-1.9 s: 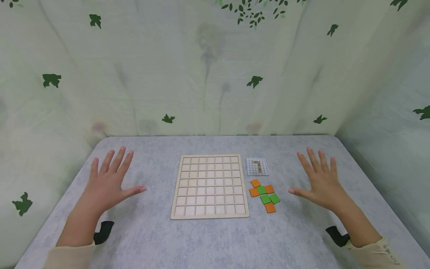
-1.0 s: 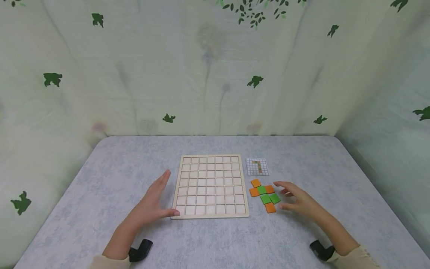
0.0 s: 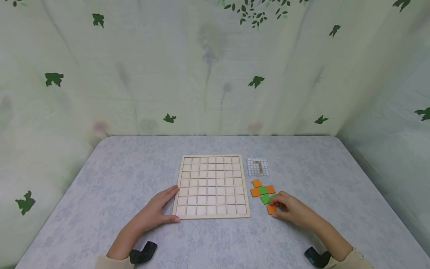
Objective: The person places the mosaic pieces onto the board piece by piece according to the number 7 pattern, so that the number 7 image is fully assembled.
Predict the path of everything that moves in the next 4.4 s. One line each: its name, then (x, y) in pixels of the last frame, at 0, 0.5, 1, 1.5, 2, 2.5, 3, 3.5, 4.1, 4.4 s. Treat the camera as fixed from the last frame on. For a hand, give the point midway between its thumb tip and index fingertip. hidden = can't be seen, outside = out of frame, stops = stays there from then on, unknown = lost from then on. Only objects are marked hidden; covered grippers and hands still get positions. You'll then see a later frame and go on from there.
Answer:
orange square tile: (271, 210) (257, 186) (220, 159) (207, 160) (206, 165) stops
right hand: (264, 211) (248, 187) (214, 159) (200, 160) (198, 165) (197, 166) (209, 158) (243, 171) (257, 199) (258, 202)

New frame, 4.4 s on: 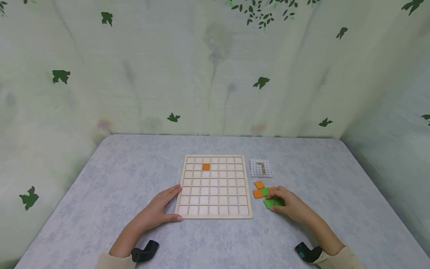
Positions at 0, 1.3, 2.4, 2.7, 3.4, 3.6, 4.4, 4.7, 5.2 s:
green square tile: (269, 203) (221, 157) (215, 166) stops
orange square tile: (272, 189) (272, 189) (272, 189) (272, 189) (272, 189) (272, 189) (273, 191) (272, 187) (242, 161)
right hand: (261, 204) (214, 157) (209, 166) (208, 166) (233, 163) (246, 169) (264, 190) (263, 187) (235, 162)

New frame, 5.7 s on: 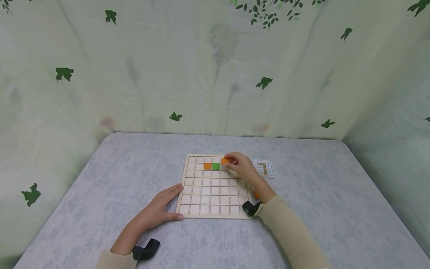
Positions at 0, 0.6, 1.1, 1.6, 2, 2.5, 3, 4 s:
green square tile: (267, 192) (267, 192) (267, 192) (267, 192) (267, 192) (268, 194) (254, 176) (225, 173)
right hand: (218, 161) (216, 166) (224, 157) (250, 171) (260, 189) (259, 195) (245, 177) (217, 173)

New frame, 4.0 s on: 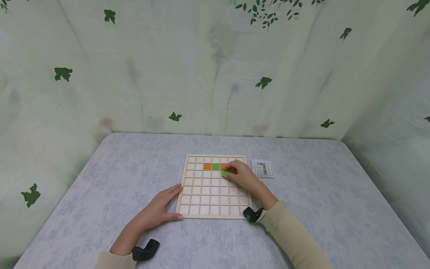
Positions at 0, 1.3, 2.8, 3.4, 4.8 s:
orange square tile: (258, 194) (258, 194) (227, 181) stops
right hand: (217, 173) (249, 189) (220, 181) (217, 181) (269, 199)

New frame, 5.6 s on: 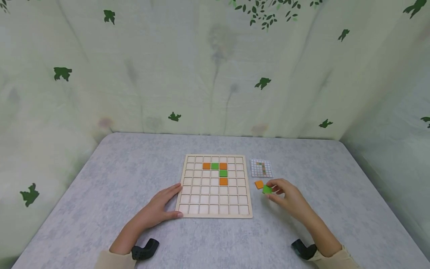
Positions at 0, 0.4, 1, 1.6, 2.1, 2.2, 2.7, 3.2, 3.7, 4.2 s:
green square tile: (267, 190) (241, 180) (225, 189) stops
orange square tile: (259, 185) (259, 185) (259, 185) (259, 185) (259, 185) (259, 185) (260, 187) (258, 181) (235, 188) (224, 200)
right hand: (259, 191) (233, 182) (216, 189) (219, 186) (245, 179) (249, 180) (253, 187) (252, 182) (229, 188) (217, 199)

